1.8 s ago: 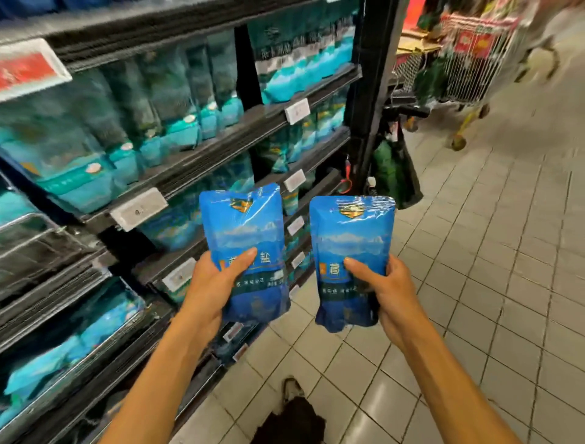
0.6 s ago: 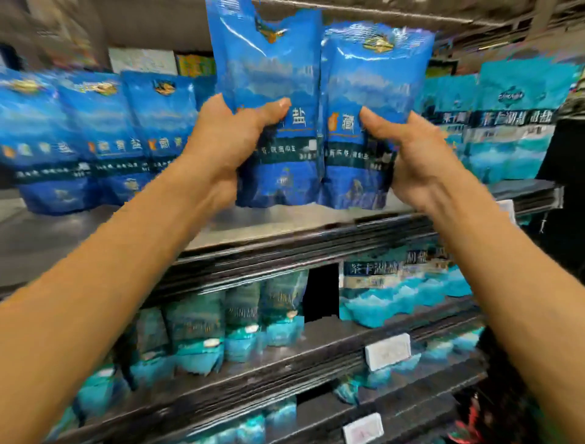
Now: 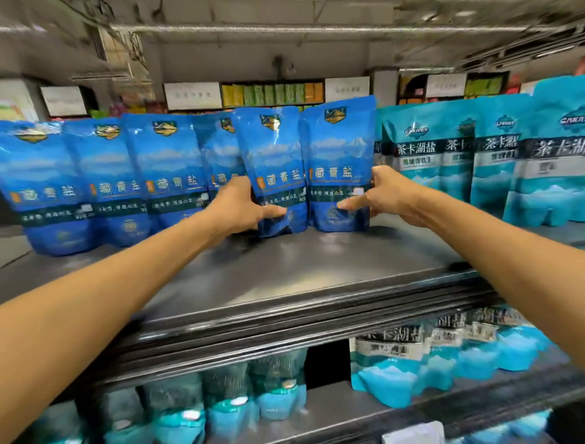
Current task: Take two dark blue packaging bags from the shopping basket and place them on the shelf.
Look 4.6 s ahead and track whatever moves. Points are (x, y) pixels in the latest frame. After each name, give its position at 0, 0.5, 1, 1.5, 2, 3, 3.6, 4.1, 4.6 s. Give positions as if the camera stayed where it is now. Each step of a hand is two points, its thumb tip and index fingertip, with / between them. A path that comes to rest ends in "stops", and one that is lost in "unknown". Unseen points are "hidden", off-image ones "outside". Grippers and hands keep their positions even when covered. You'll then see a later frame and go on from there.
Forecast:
dark blue salt bag: (272, 171) (272, 171) (272, 170) (271, 168) (255, 172) hidden hidden hidden hidden
dark blue salt bag: (339, 165) (333, 165) (331, 166) (331, 163) (312, 164) hidden hidden hidden hidden
left hand: (283, 210)/(276, 201) (281, 213)/(250, 220) (282, 207)/(250, 201) (279, 199)/(247, 225) (240, 193)/(229, 238) outside unknown
right hand: (338, 206)/(334, 194) (335, 203)/(337, 186) (334, 199)/(338, 189) (331, 171)/(364, 175) (287, 231)/(287, 237) outside outside unknown

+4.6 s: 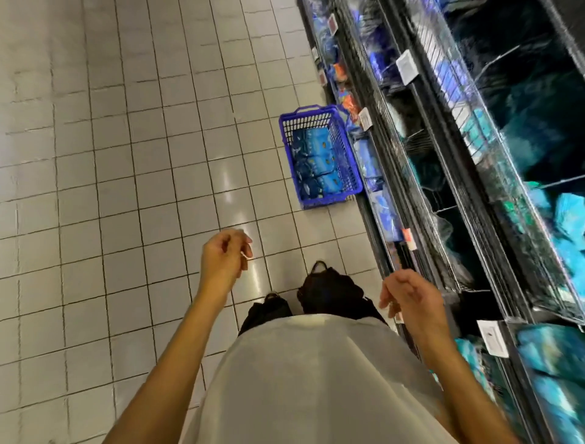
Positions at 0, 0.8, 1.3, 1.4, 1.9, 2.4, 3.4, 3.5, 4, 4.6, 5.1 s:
dark blue salt bag: hidden hidden hidden hidden (315, 141) (317, 146) (287, 48) (288, 19) outside outside (413, 129)
dark blue salt bag: hidden hidden hidden hidden (319, 160) (318, 164) (324, 65) (329, 33) outside (420, 37) (405, 199)
left hand: (238, 235)/(251, 244) (250, 92)/(261, 101) (280, 89)/(283, 96) (287, 103)/(290, 109) (308, 146)/(303, 132) (310, 154)/(306, 149) (292, 51)/(290, 57) (294, 20)/(292, 30) outside outside/(374, 7) (421, 130)/(419, 133)
right hand: (386, 285)/(385, 291) (340, 84)/(340, 80) (325, 114)/(322, 112) (321, 129)/(318, 128) (308, 165)/(312, 171) (304, 163)/(317, 176) (325, 68)/(334, 69) (328, 40)/(339, 28) outside (418, 35)/(424, 38) (411, 203)/(409, 212)

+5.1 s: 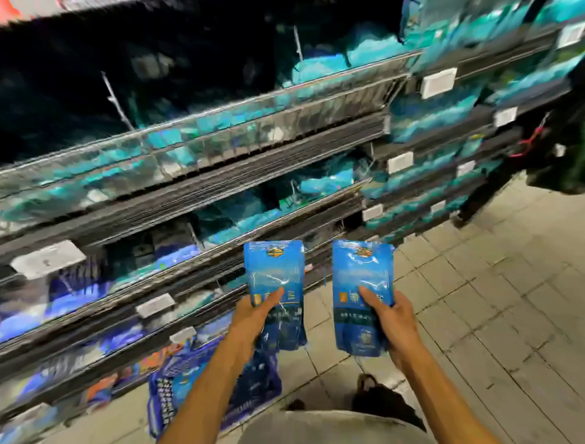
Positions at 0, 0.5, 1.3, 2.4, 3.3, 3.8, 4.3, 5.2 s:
dark blue salt bag: (276, 295) (456, 263) (528, 145) outside outside outside outside hidden
dark blue salt bag: (363, 297) (569, 289) outside outside outside outside outside hidden
left hand: (284, 289)/(281, 290) (461, 260)/(452, 261) (536, 140)/(516, 147) outside outside outside outside (463, 111)/(472, 112)
right hand: (359, 290)/(361, 289) (555, 280)/(554, 282) outside outside outside outside outside (480, 108)/(488, 108)

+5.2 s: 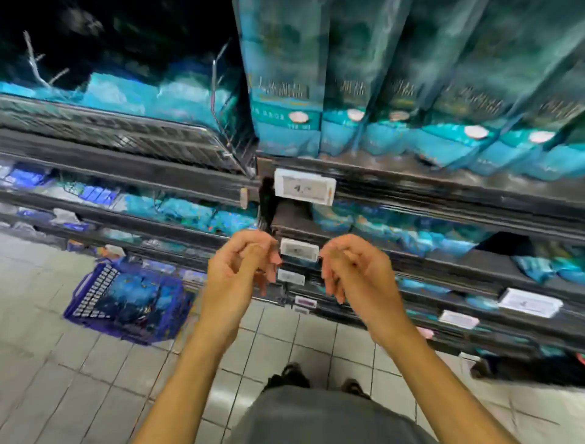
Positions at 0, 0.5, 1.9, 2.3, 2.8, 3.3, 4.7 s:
left hand: (268, 243)/(273, 253) (240, 353)/(249, 357) outside outside outside outside (119, 306)/(107, 308)
right hand: (325, 256)/(320, 264) (324, 356)/(319, 358) (79, 385)/(75, 391) (79, 331)/(72, 336) outside outside (125, 312)/(134, 313)

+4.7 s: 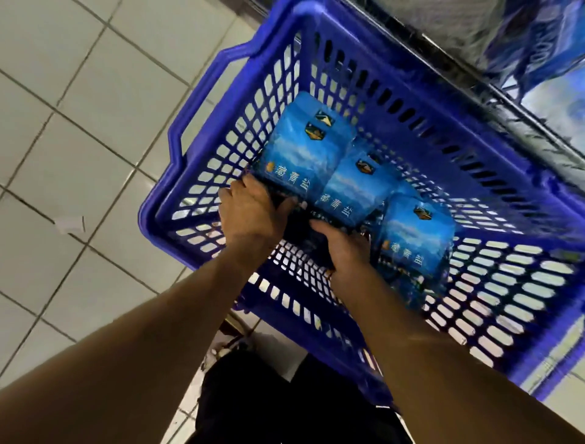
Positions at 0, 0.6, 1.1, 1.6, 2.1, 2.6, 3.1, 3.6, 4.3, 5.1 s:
dark blue salt bag: (294, 165) (309, 197) hidden hidden hidden hidden hidden hidden hidden hidden
dark blue salt bag: (346, 200) (375, 238) hidden hidden hidden hidden hidden hidden hidden hidden
left hand: (292, 198)/(248, 182) (310, 239)/(308, 218) unknown
right hand: (306, 221)/(323, 226) (359, 247)/(372, 233) unknown

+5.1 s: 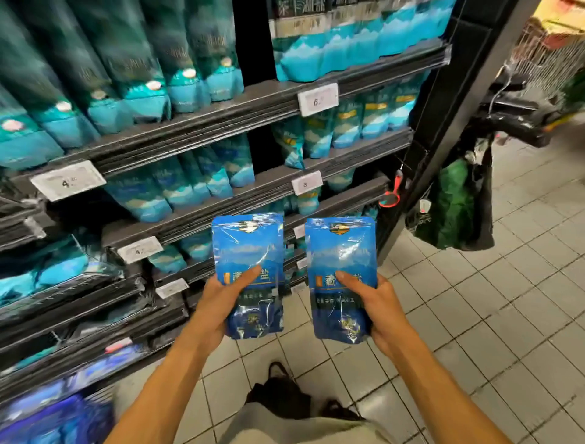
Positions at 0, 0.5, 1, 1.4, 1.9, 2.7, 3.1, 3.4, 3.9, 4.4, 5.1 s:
dark blue salt bag: (250, 275) (163, 142) outside outside outside outside outside outside hidden hidden hidden
dark blue salt bag: (341, 278) (260, 137) outside outside outside outside outside outside hidden hidden hidden
left hand: (260, 271)/(257, 264) (185, 149)/(182, 146) outside outside outside outside outside outside (105, 211)/(127, 210) (152, 343)/(171, 333) outside
right hand: (337, 278)/(339, 269) (262, 141)/(265, 137) outside outside outside outside outside outside (180, 180)/(187, 190) (227, 273)/(227, 278) (101, 432)/(100, 439)

